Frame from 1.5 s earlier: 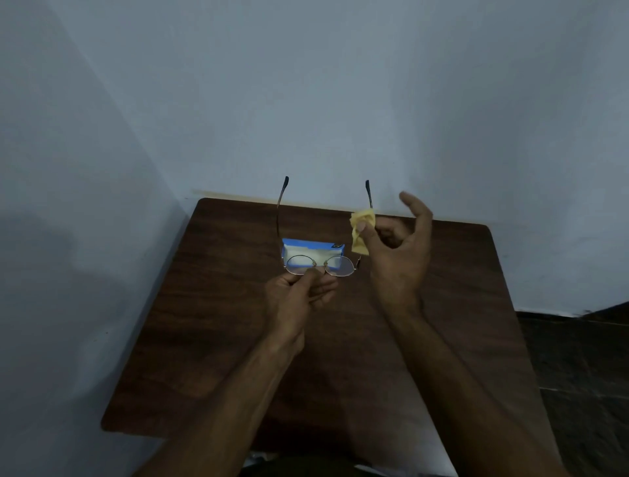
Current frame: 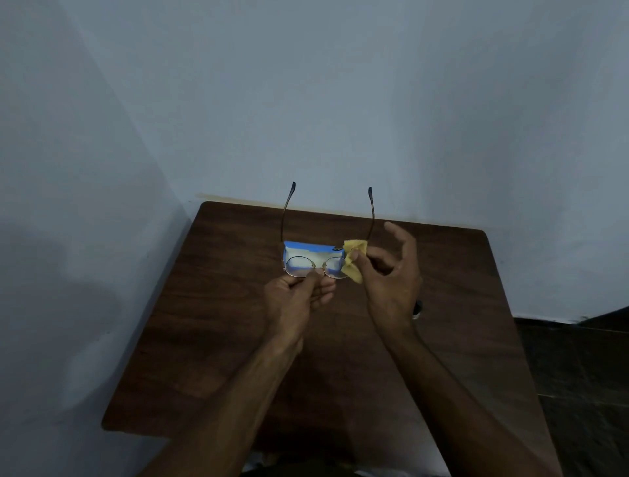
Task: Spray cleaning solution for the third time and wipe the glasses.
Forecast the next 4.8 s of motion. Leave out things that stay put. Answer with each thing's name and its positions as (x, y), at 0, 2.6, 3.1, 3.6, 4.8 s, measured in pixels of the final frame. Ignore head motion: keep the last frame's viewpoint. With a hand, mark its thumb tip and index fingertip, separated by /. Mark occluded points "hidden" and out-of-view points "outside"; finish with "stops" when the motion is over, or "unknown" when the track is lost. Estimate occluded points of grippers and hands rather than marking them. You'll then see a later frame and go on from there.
thin metal-framed eyeglasses: (319, 266) hidden hidden (326, 271) (308, 275)
yellow cleaning cloth: (354, 260) (282, 267) (286, 247) (291, 226) (271, 256)
right hand: (351, 253)/(386, 226) (284, 272)/(297, 237) unknown

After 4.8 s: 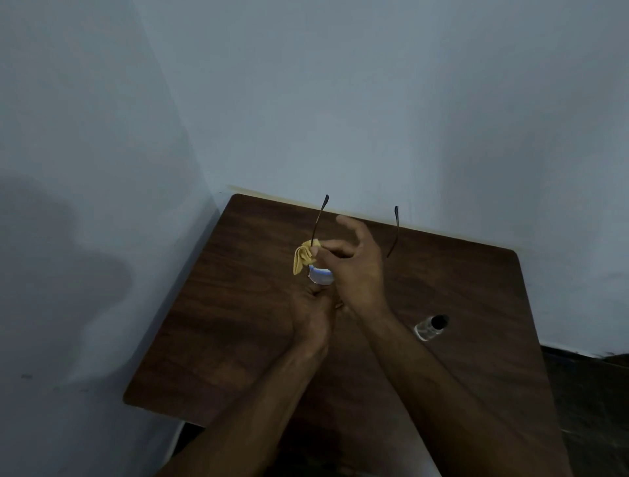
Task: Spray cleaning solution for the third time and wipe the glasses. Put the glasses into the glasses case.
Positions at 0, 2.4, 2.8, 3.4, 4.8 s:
thin metal-framed eyeglasses: (339, 277) hidden (329, 285) (327, 278) (353, 279)
yellow cleaning cloth: (306, 255) (297, 230) (311, 224) (298, 257) (379, 345)
right hand: (313, 250)/(337, 223) (309, 234)/(346, 197) (320, 229)/(354, 209) (311, 264)/(333, 222) (409, 276)/(411, 263)

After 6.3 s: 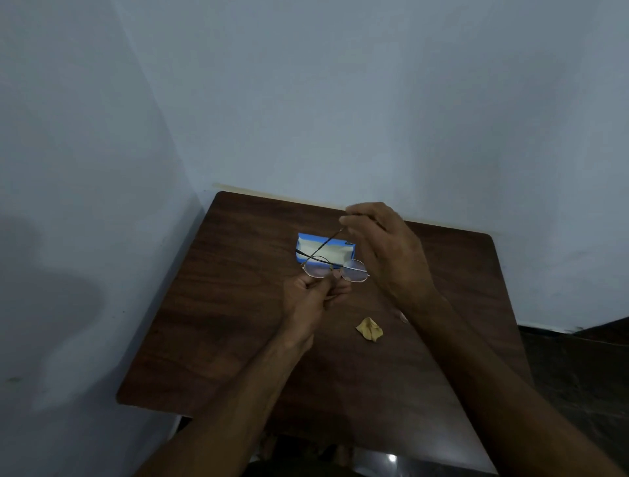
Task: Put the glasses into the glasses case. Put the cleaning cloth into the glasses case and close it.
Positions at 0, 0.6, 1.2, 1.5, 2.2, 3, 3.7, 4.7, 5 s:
thin metal-framed eyeglasses: (336, 268) (325, 271) (319, 273) (335, 264) (336, 251) (324, 250) stops
left hand: (336, 276)/(340, 277) (328, 276)/(333, 279) (319, 278)/(324, 283) (290, 271)/(296, 271) (297, 255)/(301, 249) (304, 255)/(305, 231) (303, 256)/(306, 233) (310, 276)/(307, 250) (339, 315)/(341, 297)
right hand: (350, 244)/(347, 221) (369, 282)/(360, 259) (348, 285)/(348, 276) (359, 273)/(357, 270) (355, 255)/(353, 256) (344, 247)/(342, 251) (341, 251)/(346, 250) (354, 271)/(358, 264) (360, 331)/(370, 322)

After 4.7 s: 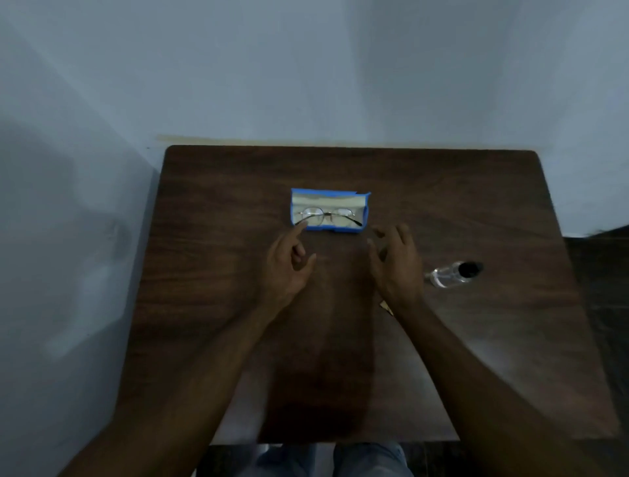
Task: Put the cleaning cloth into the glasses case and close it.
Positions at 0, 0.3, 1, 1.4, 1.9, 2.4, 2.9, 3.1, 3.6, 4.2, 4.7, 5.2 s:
yellow cleaning cloth: (386, 307) (393, 306) (388, 306) (377, 305) (361, 298) (380, 254) (383, 248) (362, 260) (329, 216) stops
left hand: (314, 256)/(305, 222) (358, 301)/(358, 277) (379, 297)/(389, 297) (364, 278)/(375, 287) (359, 274)/(363, 275) (367, 260)/(365, 240) (364, 255)/(362, 220) (349, 267)/(343, 237) (316, 216)/(308, 210) (314, 222)/(311, 214) (314, 222)/(313, 220) (286, 178)/(286, 197)
right hand: (371, 242)/(375, 232) (386, 313)/(397, 298) (388, 321)/(401, 289) (408, 300)/(401, 304) (374, 303)/(374, 278) (395, 271)/(404, 244) (427, 243)/(414, 227) (377, 272)/(379, 250) (340, 222)/(346, 214) (341, 219)/(346, 217) (342, 222)/(341, 219) (374, 183)/(362, 209)

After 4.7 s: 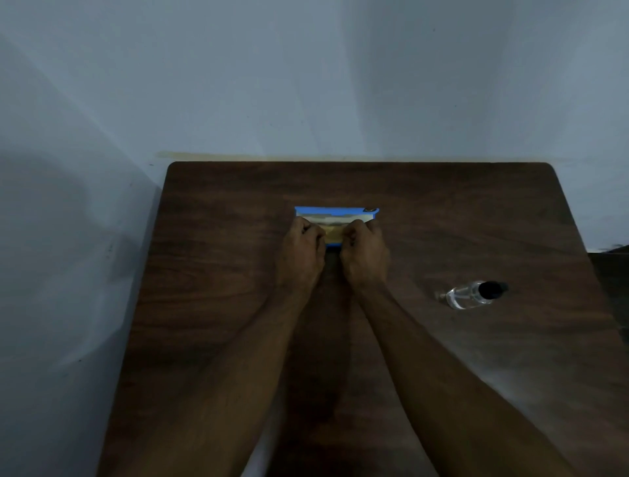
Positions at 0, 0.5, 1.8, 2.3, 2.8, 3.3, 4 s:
blue glasses case: (335, 226) (335, 227) (306, 174) stops
clear spray bottle with black cap: (474, 295) (474, 295) (474, 295) (474, 295) (474, 295) (471, 280) (375, 164)
left hand: (320, 239)/(319, 237) (291, 193)/(291, 213) (278, 171)/(269, 167) (292, 197)/(266, 182) (353, 280)/(325, 245) stops
right hand: (351, 239)/(349, 235) (383, 197)/(371, 224) (342, 171)/(344, 163) (339, 205)/(355, 189) (426, 324)/(435, 326) (452, 280)/(472, 275) (377, 176)/(381, 167)

